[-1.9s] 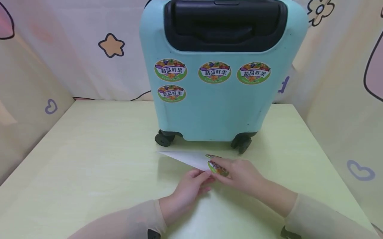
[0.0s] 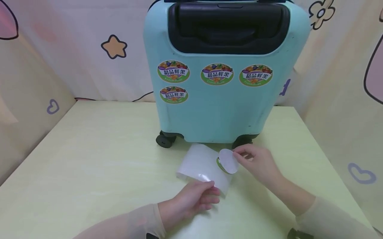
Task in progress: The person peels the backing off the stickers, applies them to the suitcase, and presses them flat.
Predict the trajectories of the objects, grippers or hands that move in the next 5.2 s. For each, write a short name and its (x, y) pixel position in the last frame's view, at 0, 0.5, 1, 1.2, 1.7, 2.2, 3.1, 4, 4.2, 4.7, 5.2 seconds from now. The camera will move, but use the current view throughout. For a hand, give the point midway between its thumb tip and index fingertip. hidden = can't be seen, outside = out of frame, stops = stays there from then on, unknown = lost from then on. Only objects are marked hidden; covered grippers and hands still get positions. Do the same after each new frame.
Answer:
white glossy sticker backing sheet: (205, 168) (212, 178) stops
oval fruit sticker: (227, 161) (216, 157) (208, 152) (208, 151) (207, 138) (213, 114) (210, 100) stops
oval fruit sticker: (223, 167) (231, 175) stops
left hand: (216, 181) (210, 159) (202, 151) (202, 150) (197, 135) (191, 106) (196, 75) (214, 75) (213, 76) (212, 78) unknown
right hand: (232, 153) (221, 152) (212, 149) (217, 146) (218, 139) (227, 117) (224, 103) stops

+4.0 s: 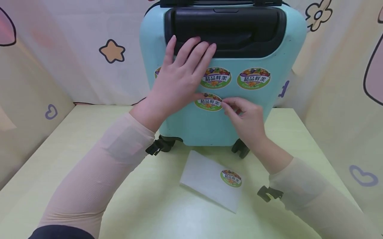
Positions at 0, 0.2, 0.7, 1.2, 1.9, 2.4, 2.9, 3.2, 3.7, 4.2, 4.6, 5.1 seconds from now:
right hand: (222, 105) (222, 105) (222, 105) (222, 105) (195, 123) (198, 121) (204, 120) (210, 119) (201, 119) (198, 114) (204, 112) unknown

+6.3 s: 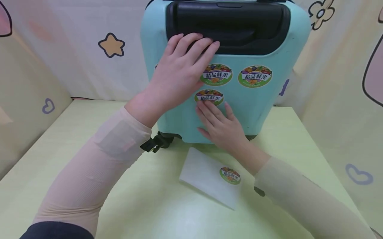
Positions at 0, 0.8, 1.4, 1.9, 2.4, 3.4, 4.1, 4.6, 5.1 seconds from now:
white glossy sticker backing sheet: (211, 178) (211, 178) (211, 178) (211, 178) (215, 184) (210, 196) (216, 193) (215, 187) (206, 179)
oval fruit sticker: (230, 175) (230, 175) (230, 175) (230, 175) (231, 176) (225, 169) (224, 159) (227, 158) (228, 167)
left hand: (212, 68) (212, 67) (213, 106) (213, 151) (217, 163) (217, 166) (219, 161) (217, 160) (207, 158)
right hand: (199, 118) (208, 115) (220, 132) (227, 164) (225, 169) (220, 171) (222, 165) (227, 164) (235, 163)

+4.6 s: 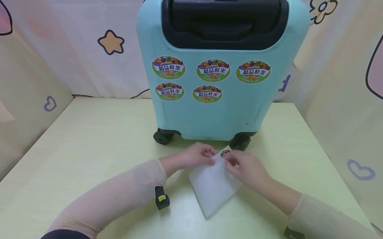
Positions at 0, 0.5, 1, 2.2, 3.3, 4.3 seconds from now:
white glossy sticker backing sheet: (214, 183) (205, 176) (202, 177) stops
oval fruit sticker: (226, 155) (227, 163) (231, 156) (225, 139) (243, 103) (242, 99)
left hand: (216, 157) (207, 155) (207, 150) (216, 137) (227, 75) (233, 75)
right hand: (226, 160) (235, 160) (241, 153) (234, 138) (254, 105) (253, 101)

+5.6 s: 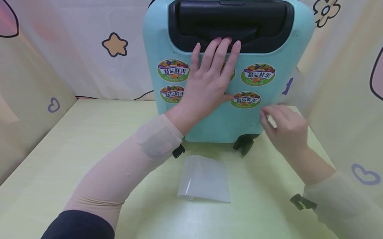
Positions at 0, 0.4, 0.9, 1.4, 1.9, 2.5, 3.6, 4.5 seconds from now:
left hand: (237, 78) (237, 74) (236, 74) (237, 74) (238, 74) (238, 74) (237, 74) (237, 69)
right hand: (257, 111) (228, 120) (231, 120) (236, 117) (244, 115) (230, 115) (241, 111) (230, 111)

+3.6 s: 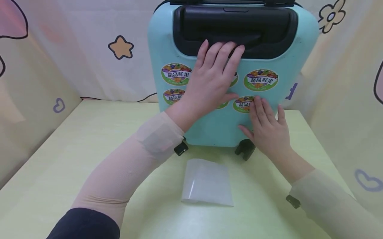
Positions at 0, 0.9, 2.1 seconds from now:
right hand: (243, 115) (232, 115) (245, 117)

